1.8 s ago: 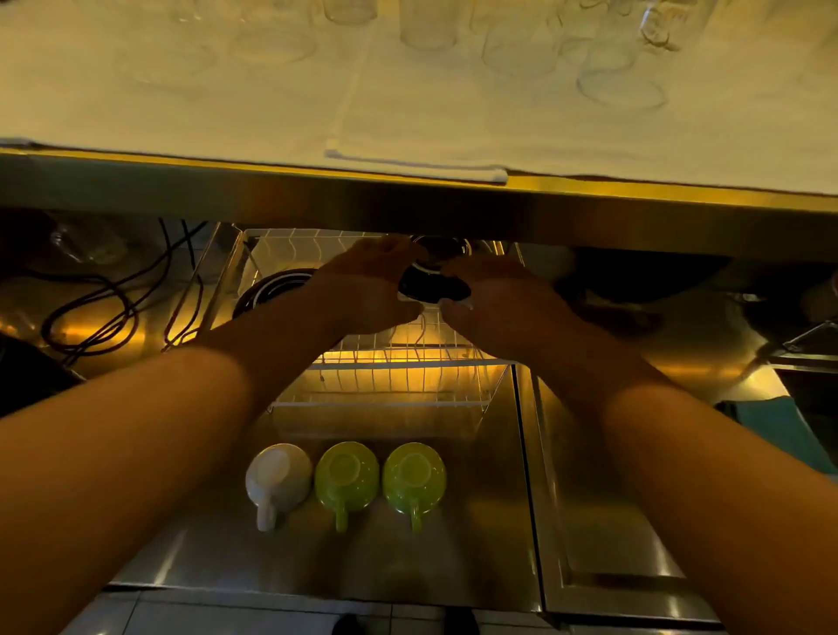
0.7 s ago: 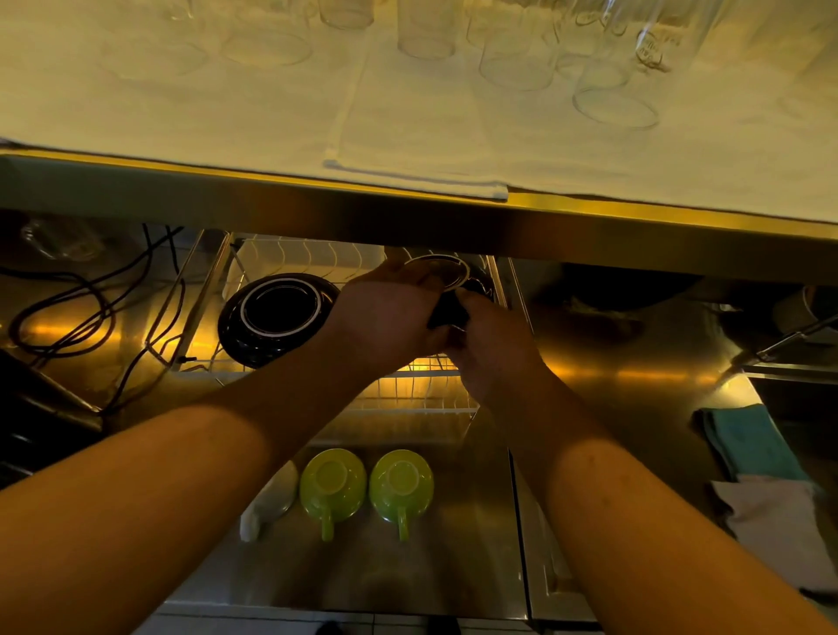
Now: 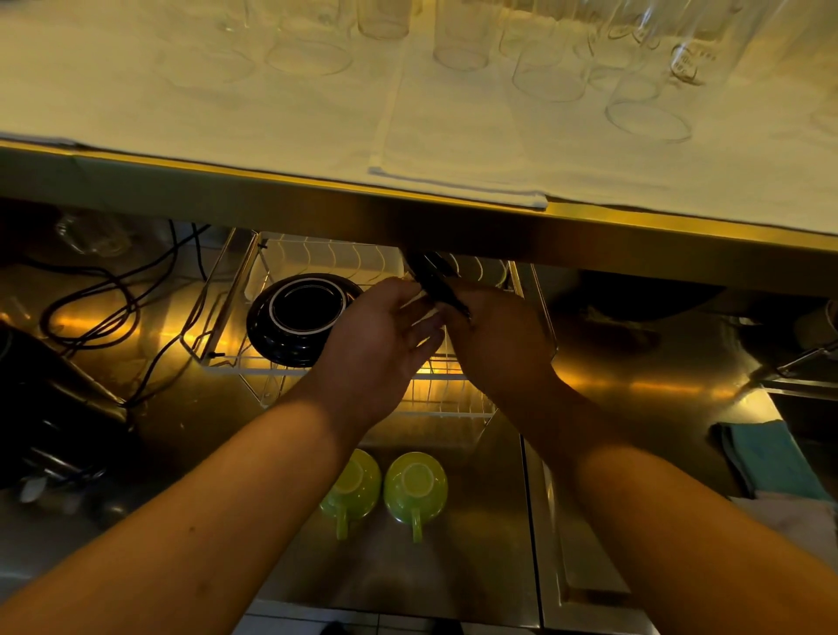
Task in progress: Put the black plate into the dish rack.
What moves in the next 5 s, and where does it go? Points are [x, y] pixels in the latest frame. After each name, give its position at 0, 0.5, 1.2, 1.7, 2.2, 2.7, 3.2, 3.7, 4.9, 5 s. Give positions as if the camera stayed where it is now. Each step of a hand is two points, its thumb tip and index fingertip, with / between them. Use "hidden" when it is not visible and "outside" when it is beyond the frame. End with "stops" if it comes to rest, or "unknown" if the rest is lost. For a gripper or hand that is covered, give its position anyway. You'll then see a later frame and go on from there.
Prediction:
black saucer plate: [435, 280] [451, 282] [452, 283] [446, 290] stops
black saucer plate: [305, 318] [305, 318] [307, 313] [303, 312] [307, 283] [291, 258] [307, 284] [311, 290] stops
left hand: [423, 293]/[445, 281] [416, 290]/[446, 303] [336, 336]/[325, 299] [325, 351]/[313, 302] [328, 315]/[303, 275] [291, 291]/[317, 277] [289, 306]/[320, 306] [282, 314]/[289, 337] [348, 324]/[347, 286] [348, 325]/[347, 285]
right hand: [446, 298]/[435, 283] [464, 328]/[439, 300] [407, 320]/[402, 294] [354, 315]/[347, 319] [326, 269]/[327, 256] [319, 306]/[306, 284] [327, 329]/[318, 314] [324, 338]/[315, 320] [421, 330]/[413, 305] [420, 331]/[412, 305]

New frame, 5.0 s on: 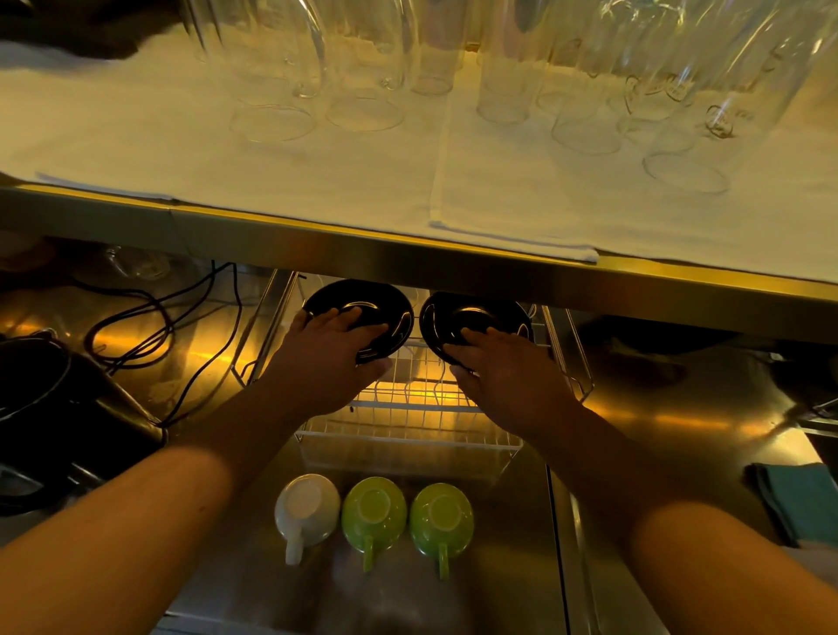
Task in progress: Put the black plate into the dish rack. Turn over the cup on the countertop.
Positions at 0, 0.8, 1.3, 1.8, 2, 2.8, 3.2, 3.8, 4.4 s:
left hand: [386, 357]/[384, 318] [382, 361]/[382, 320] [381, 363]/[380, 322] [387, 355]/[383, 316] [388, 356]/[382, 318] [312, 421]/[309, 370] [269, 507]/[264, 453] [318, 571]/[268, 518] [324, 549]/[261, 509]
right hand: [456, 365]/[447, 339] [455, 364]/[450, 341] [459, 362]/[453, 338] [456, 359]/[451, 335] [455, 361]/[450, 336] [425, 431]/[425, 377] [414, 533]/[409, 474] [450, 589]/[439, 553] [442, 565]/[452, 573]

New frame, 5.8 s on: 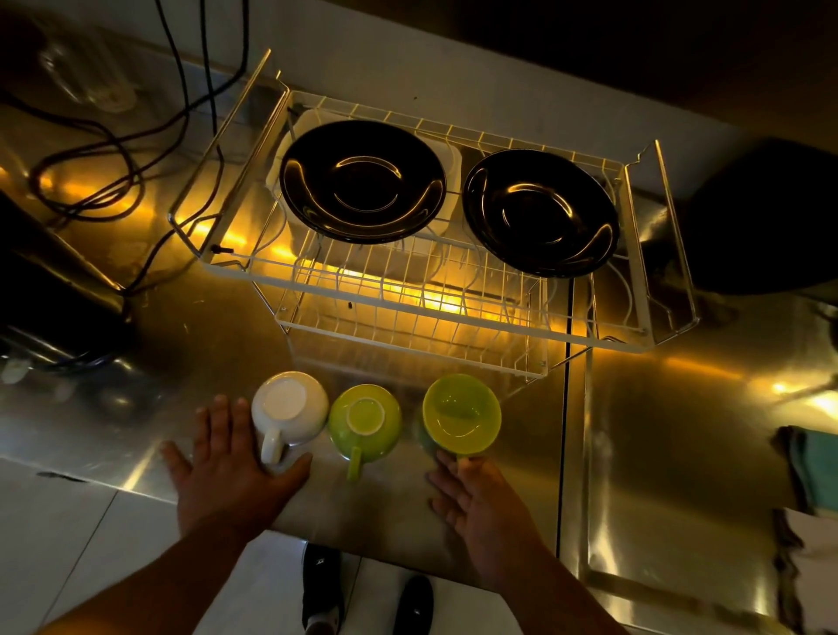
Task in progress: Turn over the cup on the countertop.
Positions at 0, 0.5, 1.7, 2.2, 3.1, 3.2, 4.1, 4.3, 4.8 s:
green cup: [364, 422] [364, 422] [364, 417] [369, 416] [387, 401] [382, 400] stops
right hand: [462, 461]/[447, 451] [457, 460]/[441, 460] [364, 482]/[358, 473] [356, 470]/[361, 460] [389, 449]/[375, 458] [380, 453]/[368, 455] [361, 452]/[352, 457] [365, 452]/[356, 457] [366, 453]/[361, 471]

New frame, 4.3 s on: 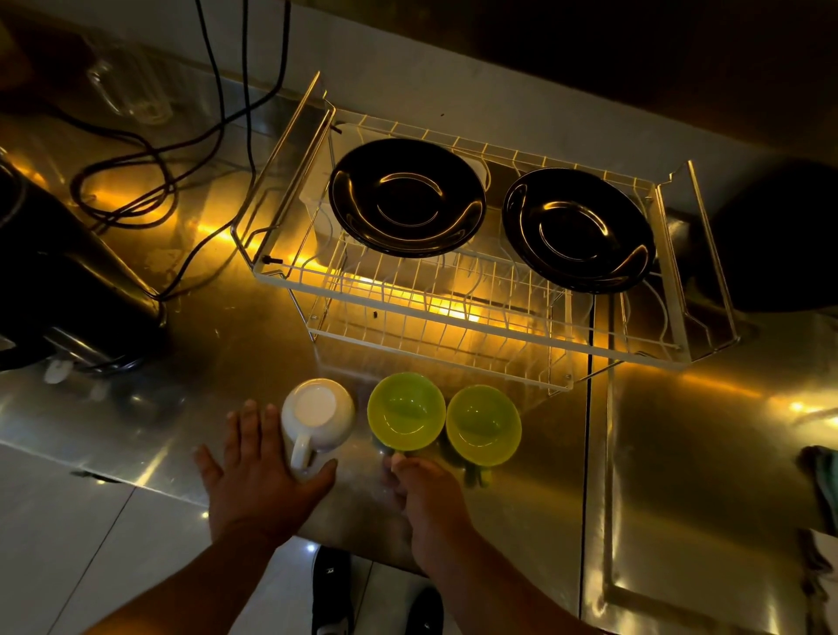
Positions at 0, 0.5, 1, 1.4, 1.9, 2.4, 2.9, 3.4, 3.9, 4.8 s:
white cup: [318, 414] [318, 414] [318, 414] [317, 409] [311, 397] [294, 395] [309, 387] [325, 391] stops
left hand: [332, 459]/[267, 407] [332, 459]/[268, 407] [330, 460]/[269, 410] [317, 472]/[264, 408] [326, 463]/[267, 409] [331, 460]/[268, 413] [313, 472]/[279, 423] unknown
right hand: [392, 460]/[383, 465] [394, 461]/[389, 479] [348, 489]/[349, 468] [303, 453]/[293, 430] [289, 422]/[308, 417] [317, 392]/[309, 431] [298, 427]/[282, 443] [306, 440]/[290, 448] [311, 444]/[293, 453] [359, 469]/[346, 471]

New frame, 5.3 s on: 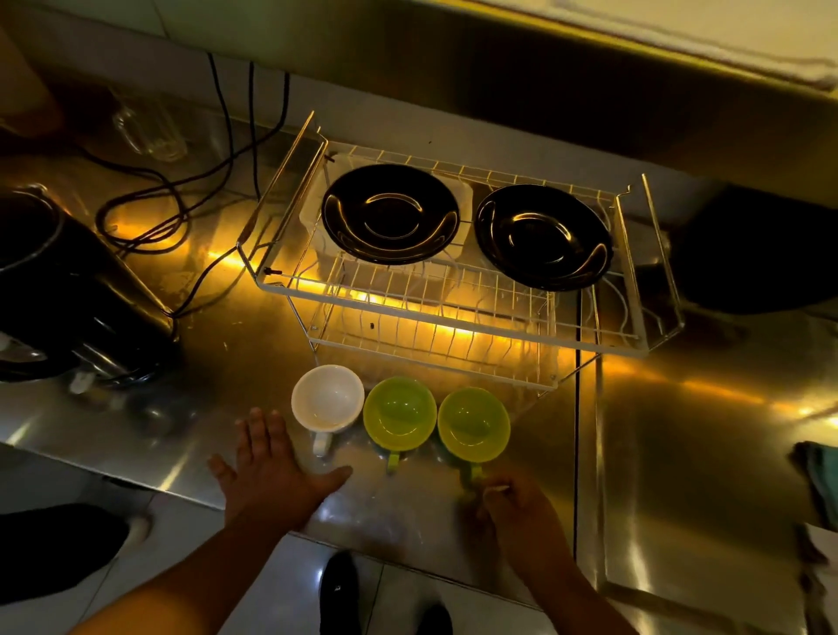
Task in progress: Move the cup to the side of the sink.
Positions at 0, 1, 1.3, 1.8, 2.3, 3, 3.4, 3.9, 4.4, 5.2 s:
green cup: [474, 424] [474, 425] [488, 430] [630, 425] [636, 370] stops
green cup: [399, 415] [399, 415] [399, 415] [399, 415] [399, 415] [399, 415] [399, 415] [399, 415] [400, 414] [586, 465]
right hand: [490, 494]/[482, 491] [468, 473]/[462, 486] [504, 477]/[493, 490] [634, 471]/[620, 475] [635, 404]/[627, 403] [629, 403]/[622, 405] [633, 408]/[627, 417] [435, 473]/[443, 472] [394, 456]/[393, 463] [601, 512]/[587, 523]

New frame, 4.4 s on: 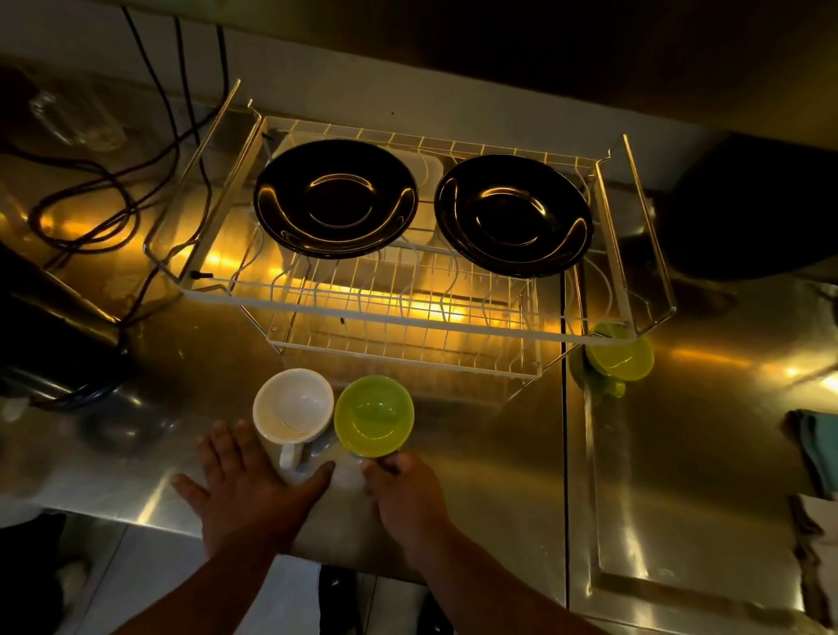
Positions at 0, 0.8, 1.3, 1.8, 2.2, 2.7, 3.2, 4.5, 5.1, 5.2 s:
green cup: [373, 416] [573, 457] [695, 400] [695, 377] [688, 373] stops
white cup: [293, 407] [293, 407] [293, 407] [293, 407] [293, 407] [293, 407] [293, 407] [314, 407] [590, 446] [645, 457]
left hand: [326, 459]/[239, 424] [323, 458]/[237, 425] [324, 459]/[240, 426] [321, 458]/[238, 424] [321, 457]/[238, 424] [322, 457]/[239, 423] [325, 457]/[239, 426] [320, 464]/[246, 434] [457, 487]/[431, 420] [483, 481]/[452, 412]
right hand: [369, 464]/[369, 471] [592, 506]/[578, 519] [685, 437]/[685, 434] [685, 416]/[681, 411] [688, 409]/[681, 408] [677, 410]/[669, 410] [578, 450]/[573, 452] [337, 441]/[328, 464] [606, 499]/[594, 515] [650, 509]/[635, 520]

